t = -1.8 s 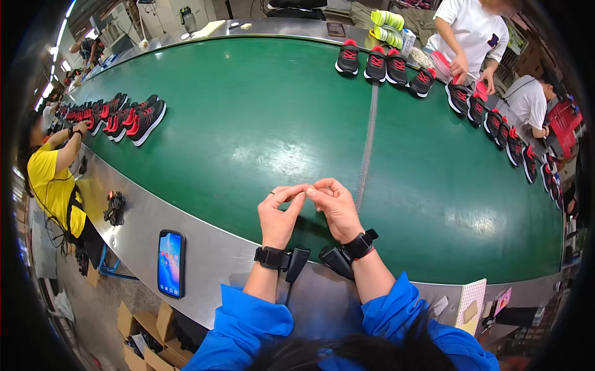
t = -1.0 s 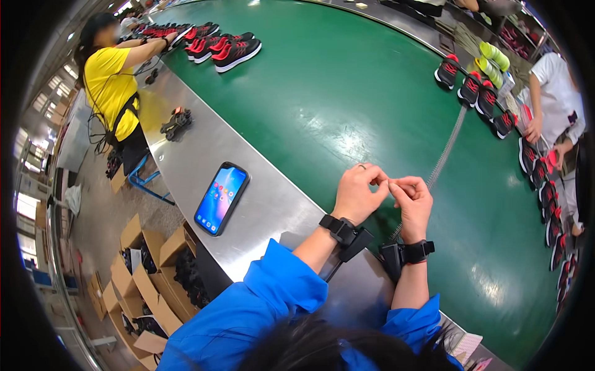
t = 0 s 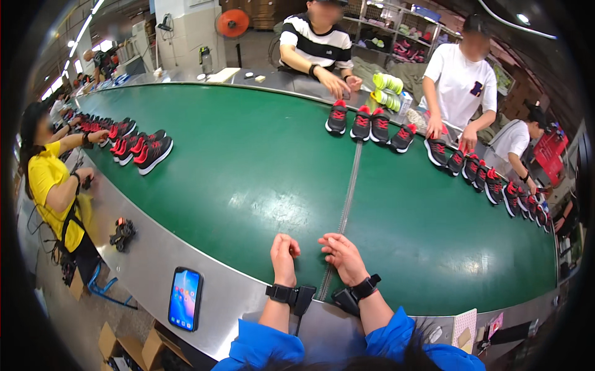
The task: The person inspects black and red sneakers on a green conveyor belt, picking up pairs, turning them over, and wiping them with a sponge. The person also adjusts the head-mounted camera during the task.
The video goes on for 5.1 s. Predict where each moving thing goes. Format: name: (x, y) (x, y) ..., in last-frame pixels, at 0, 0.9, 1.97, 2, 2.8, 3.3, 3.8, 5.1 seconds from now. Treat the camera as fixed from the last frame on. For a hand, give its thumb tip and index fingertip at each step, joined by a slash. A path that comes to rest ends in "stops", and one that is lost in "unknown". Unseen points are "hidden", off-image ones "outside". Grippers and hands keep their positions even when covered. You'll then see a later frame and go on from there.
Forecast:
pair of black and red sneakers: (390, 133) (391, 126) (366, 208) (367, 217) (341, 236) (343, 222) (345, 215) (348, 206)
left hand: (286, 235)/(291, 244) (315, 246)/(314, 239) (287, 234)/(278, 222) (285, 232)/(278, 220) (320, 244)/(313, 231) (310, 240)/(322, 231) (312, 243)/(304, 214) (319, 237)/(304, 213)
right hand: (332, 240)/(327, 237) (380, 134)/(386, 127) (393, 199)/(388, 185) (393, 202)/(387, 187) (357, 248)/(362, 235) (369, 235)/(356, 230) (367, 237)/(380, 209) (373, 229)/(370, 214)

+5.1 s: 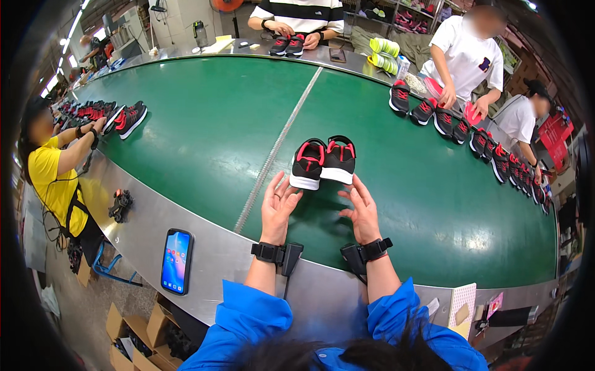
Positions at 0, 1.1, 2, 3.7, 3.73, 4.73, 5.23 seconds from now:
pair of black and red sneakers: (324, 162) (248, 176) hidden hidden hidden hidden hidden
left hand: (295, 194)/(283, 171) (262, 190)/(267, 194) (281, 190)/(283, 183) outside outside outside/(321, 347) outside
right hand: (353, 189)/(352, 175) (284, 200)/(297, 180) (273, 174)/(262, 174) outside outside outside/(282, 333) outside

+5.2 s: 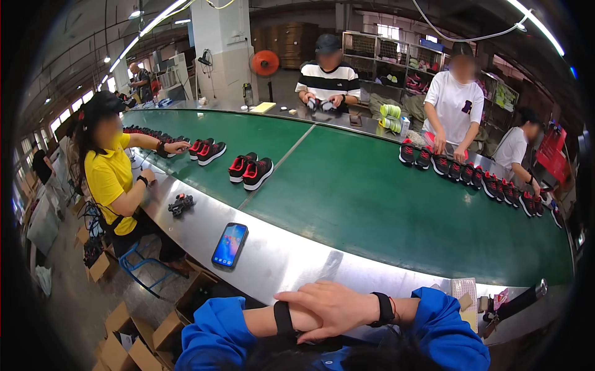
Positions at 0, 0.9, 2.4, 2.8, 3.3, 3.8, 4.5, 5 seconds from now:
left hand: (337, 337)/(353, 327) (342, 345)/(358, 341) (334, 338)/(349, 335) (327, 301)/(336, 287) (306, 244)/(313, 247) (293, 236)/(299, 239) (302, 253)/(306, 255) (291, 240)/(299, 241)
right hand: (301, 337)/(281, 294) (325, 341)/(299, 305) (301, 293)/(291, 279) (309, 310)/(301, 275) (299, 293)/(318, 261) (291, 305)/(297, 295) (298, 307)/(302, 298) (300, 301)/(302, 290)

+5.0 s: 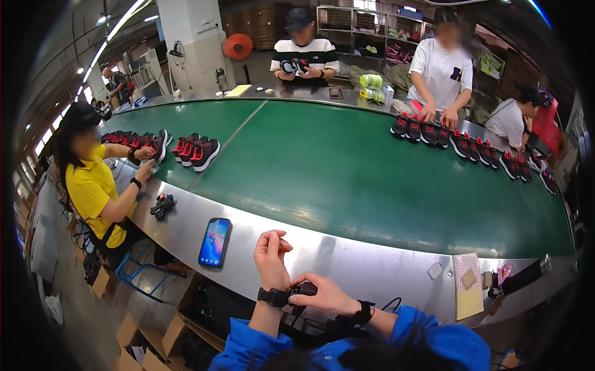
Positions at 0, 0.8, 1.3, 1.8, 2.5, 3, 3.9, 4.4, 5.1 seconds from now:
left hand: (273, 234)/(282, 234) (282, 233)/(290, 235) (275, 231)/(284, 233) (276, 233)/(285, 235) (333, 275)/(340, 279) (324, 278)/(331, 282) (302, 268)/(293, 255) (294, 268)/(299, 264) (290, 271)/(296, 269)
right hand: (291, 299)/(293, 286) (294, 289)/(300, 278) (292, 291)/(294, 275) (303, 282)/(286, 282) (308, 294)/(303, 295) (305, 293)/(303, 300) (337, 278)/(339, 257) (342, 250)/(337, 249) (345, 244)/(341, 247)

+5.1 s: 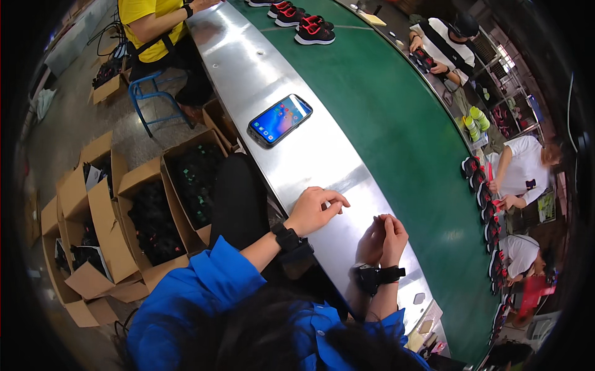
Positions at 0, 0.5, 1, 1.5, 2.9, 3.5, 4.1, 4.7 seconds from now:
left hand: (340, 204)/(345, 207) (184, 184)/(191, 184) (206, 291)/(207, 296) (209, 266)/(209, 271) (189, 256)/(188, 258) (193, 254)/(191, 257) (227, 225)/(224, 227) (235, 217)/(231, 218)
right hand: (390, 218)/(382, 217) (374, 224)/(365, 224) (373, 218)/(365, 219) (372, 221)/(364, 221) (308, 366)/(300, 367) (328, 328)/(321, 331) (340, 305)/(334, 309) (329, 314)/(323, 317)

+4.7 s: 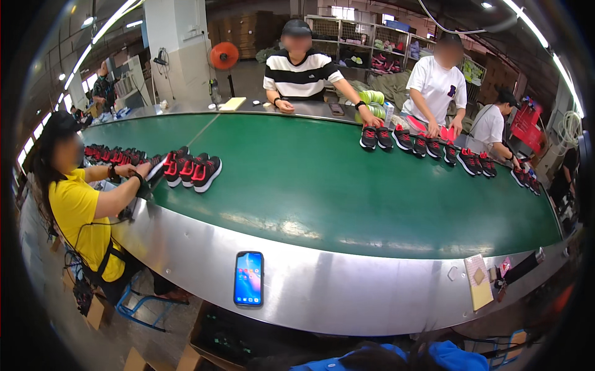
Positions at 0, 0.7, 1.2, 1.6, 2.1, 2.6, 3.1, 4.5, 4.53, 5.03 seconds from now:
left hand: (278, 341)/(277, 344) (229, 318)/(237, 324) (316, 235)/(323, 239) (354, 243)/(358, 248) (372, 253)/(370, 257) (396, 275)/(387, 275) (390, 270)/(382, 270) (397, 270)/(395, 271) (392, 269)/(396, 270) (395, 268)/(400, 268)
right hand: (403, 331)/(403, 335) (407, 341)/(405, 342) (368, 227)/(361, 227) (355, 242)/(350, 244) (363, 239)/(357, 240) (386, 223)/(380, 222) (372, 232)/(367, 233) (387, 225)/(376, 229) (390, 224)/(380, 228) (416, 230)/(407, 234)

